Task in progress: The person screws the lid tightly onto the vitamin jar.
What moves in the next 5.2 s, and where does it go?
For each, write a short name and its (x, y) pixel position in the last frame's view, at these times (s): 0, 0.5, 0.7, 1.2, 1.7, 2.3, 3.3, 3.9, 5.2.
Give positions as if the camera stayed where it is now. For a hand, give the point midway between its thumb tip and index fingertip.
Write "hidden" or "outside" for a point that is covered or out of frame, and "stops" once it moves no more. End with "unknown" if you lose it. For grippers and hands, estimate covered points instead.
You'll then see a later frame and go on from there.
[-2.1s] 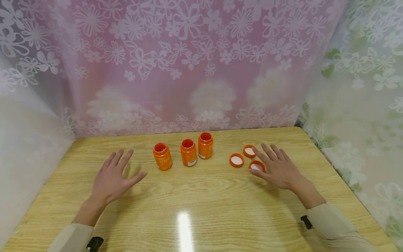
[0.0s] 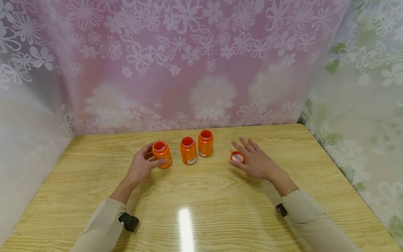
orange vitamin jar: (162, 155) (162, 155) (162, 155) (162, 156) (165, 162) (179, 171) (193, 174) (196, 172) (197, 171)
left hand: (166, 150) (169, 150) (170, 152) (169, 153) (174, 159) (188, 169) (201, 172) (205, 171) (206, 171)

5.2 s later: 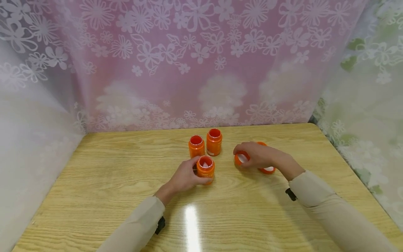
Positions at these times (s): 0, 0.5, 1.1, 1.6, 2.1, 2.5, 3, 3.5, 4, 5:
orange jar lid: (241, 159) (235, 154) (226, 151) (215, 149) (209, 147) (207, 150) (207, 152) (206, 157) stops
right hand: (241, 160) (233, 157) (225, 155) (216, 152) (210, 149) (210, 150) (214, 157) (212, 162) (212, 164) (213, 166)

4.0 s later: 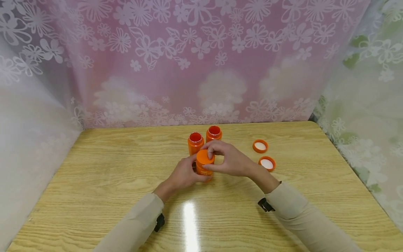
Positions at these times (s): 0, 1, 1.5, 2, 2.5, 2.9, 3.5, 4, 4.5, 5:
right hand: (212, 162) (213, 163) (212, 165) (210, 163) (204, 164) (204, 165) (204, 164) (208, 164) (205, 162) (198, 158)

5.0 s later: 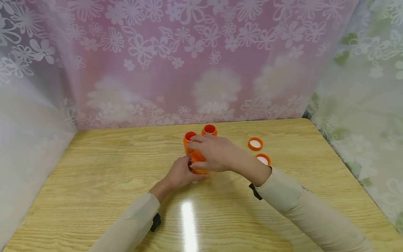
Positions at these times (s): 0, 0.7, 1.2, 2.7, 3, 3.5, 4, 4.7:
right hand: (194, 157) (198, 163) (199, 163) (196, 162) (198, 164) stops

